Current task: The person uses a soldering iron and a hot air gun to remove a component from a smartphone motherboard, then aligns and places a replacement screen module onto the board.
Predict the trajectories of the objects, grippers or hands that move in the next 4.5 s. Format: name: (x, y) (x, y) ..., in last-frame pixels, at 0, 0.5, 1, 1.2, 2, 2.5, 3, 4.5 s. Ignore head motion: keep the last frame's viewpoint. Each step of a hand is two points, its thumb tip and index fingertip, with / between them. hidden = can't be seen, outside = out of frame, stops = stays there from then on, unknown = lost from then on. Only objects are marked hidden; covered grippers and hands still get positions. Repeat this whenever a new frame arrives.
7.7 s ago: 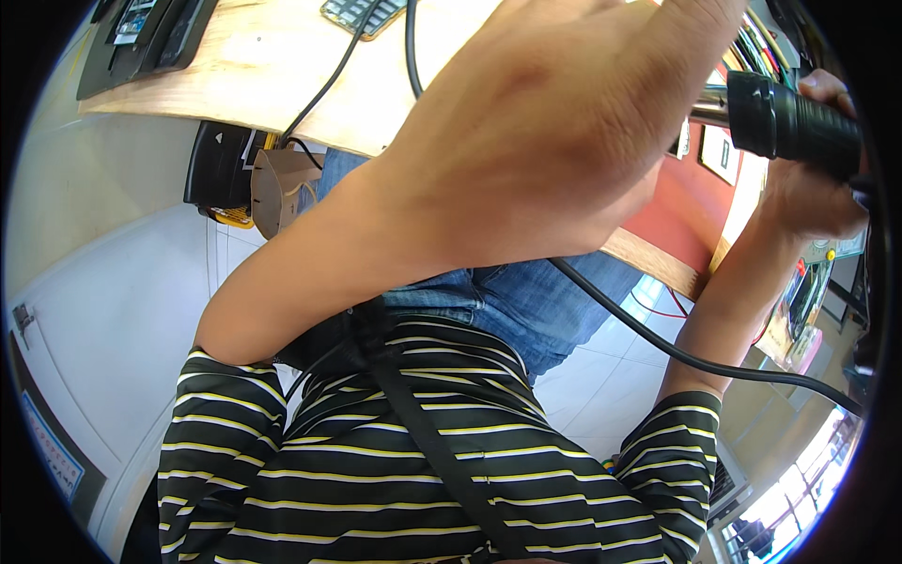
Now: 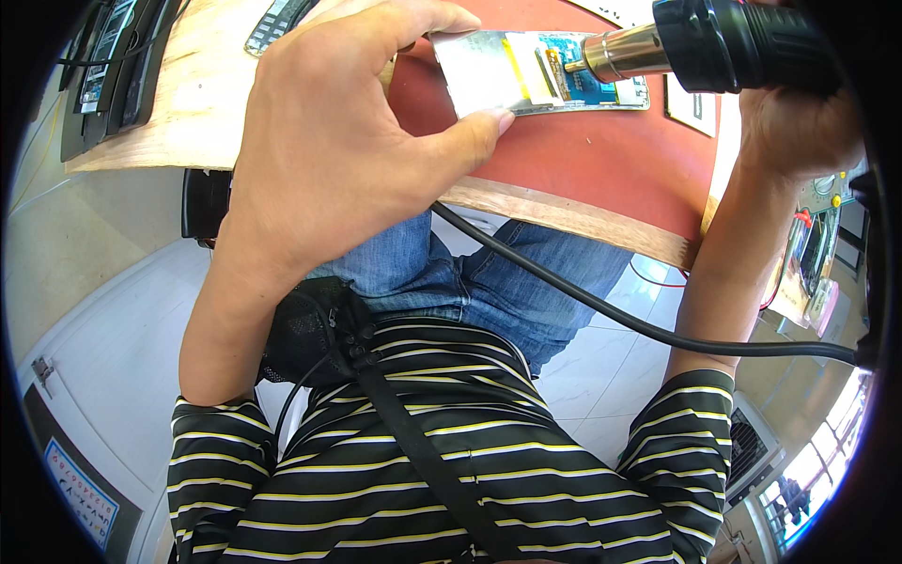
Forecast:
left hand: (472, 117)/(471, 28) (473, 117)/(474, 26) (474, 114)/(480, 24) (478, 117)/(480, 27) (478, 115)/(476, 25) (500, 111)/(496, 12) unknown

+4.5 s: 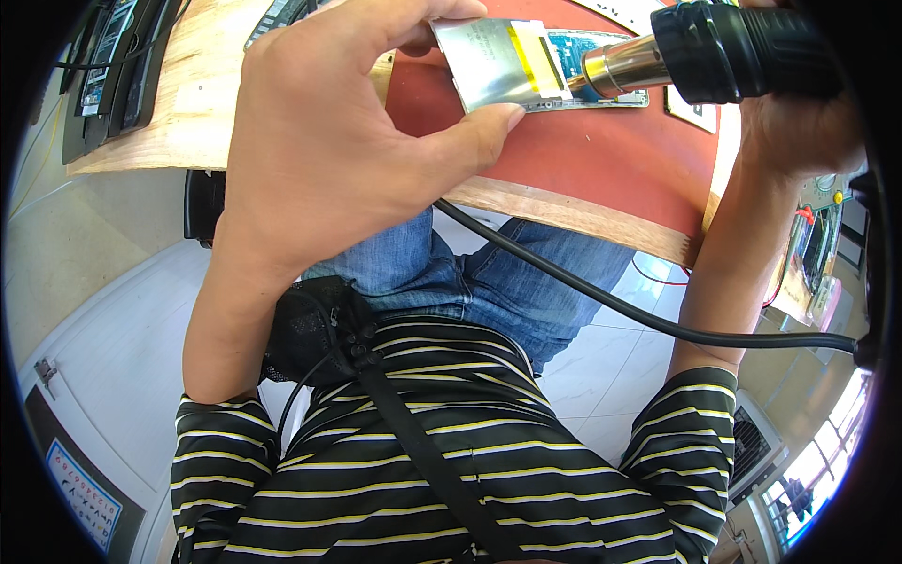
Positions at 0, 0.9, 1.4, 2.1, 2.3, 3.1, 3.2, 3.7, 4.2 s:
black hot air gun: (747, 54) (753, 52) (751, 52) (749, 41) (751, 43) (751, 39) (761, 41) (779, 49) (778, 52)
silver-backed phone screen module: (498, 63) outside outside outside stops
left hand: (538, 115)/(519, 9) (401, 35)/outside (387, 34)/outside (532, 50)/(500, 62) (533, 51)/(499, 61) outside outside outside unknown

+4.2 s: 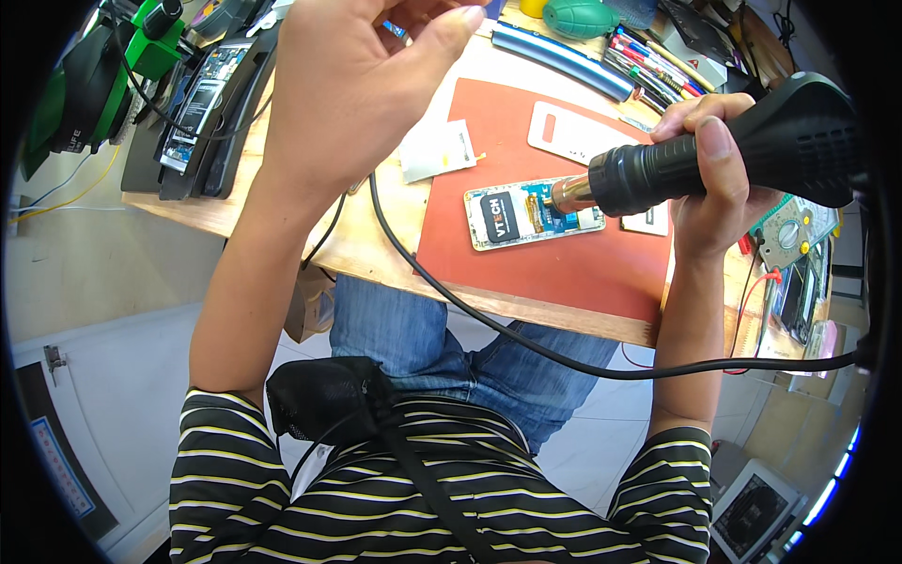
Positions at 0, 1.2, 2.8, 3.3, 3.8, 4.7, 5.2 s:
black hot air gun: (691, 164) (692, 119) (668, 164) (663, 163) (668, 159) (773, 147) hidden
left hand: (467, 33)/(461, 10) outside (494, 241)/(517, 212) (483, 239)/(504, 207) (493, 317)/(493, 274) (497, 366)/(520, 306) (224, 242)/(227, 223)
right hand: (698, 123)/(699, 119) (639, 103)/(641, 103) (712, 109)/(689, 93) (716, 115)/(693, 96) (749, 118)/(716, 99) (783, 88)/(766, 82) unknown

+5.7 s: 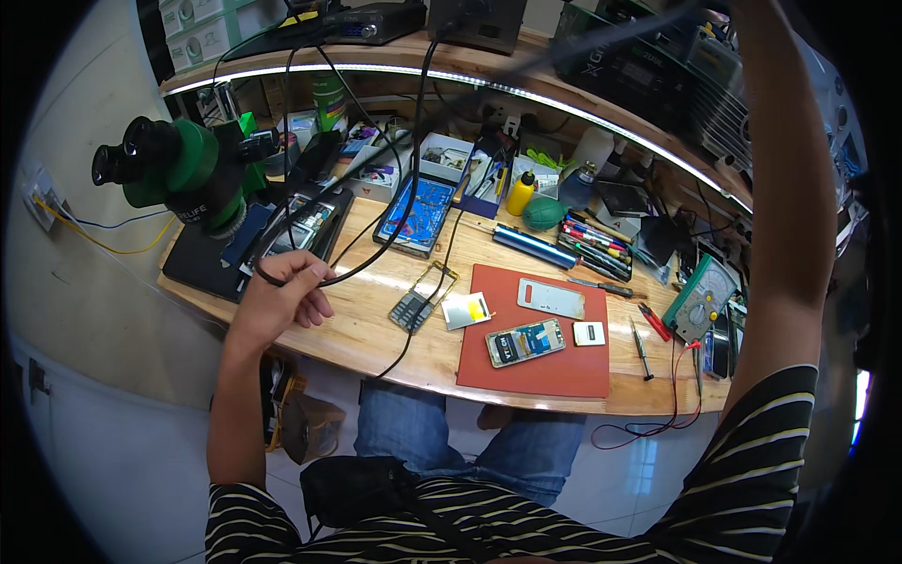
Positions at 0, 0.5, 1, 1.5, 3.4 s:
left hand: (324, 268)/(329, 282) (364, 51)/(366, 43) unknown
right hand: outside (581, 13)/outside outside outside outside

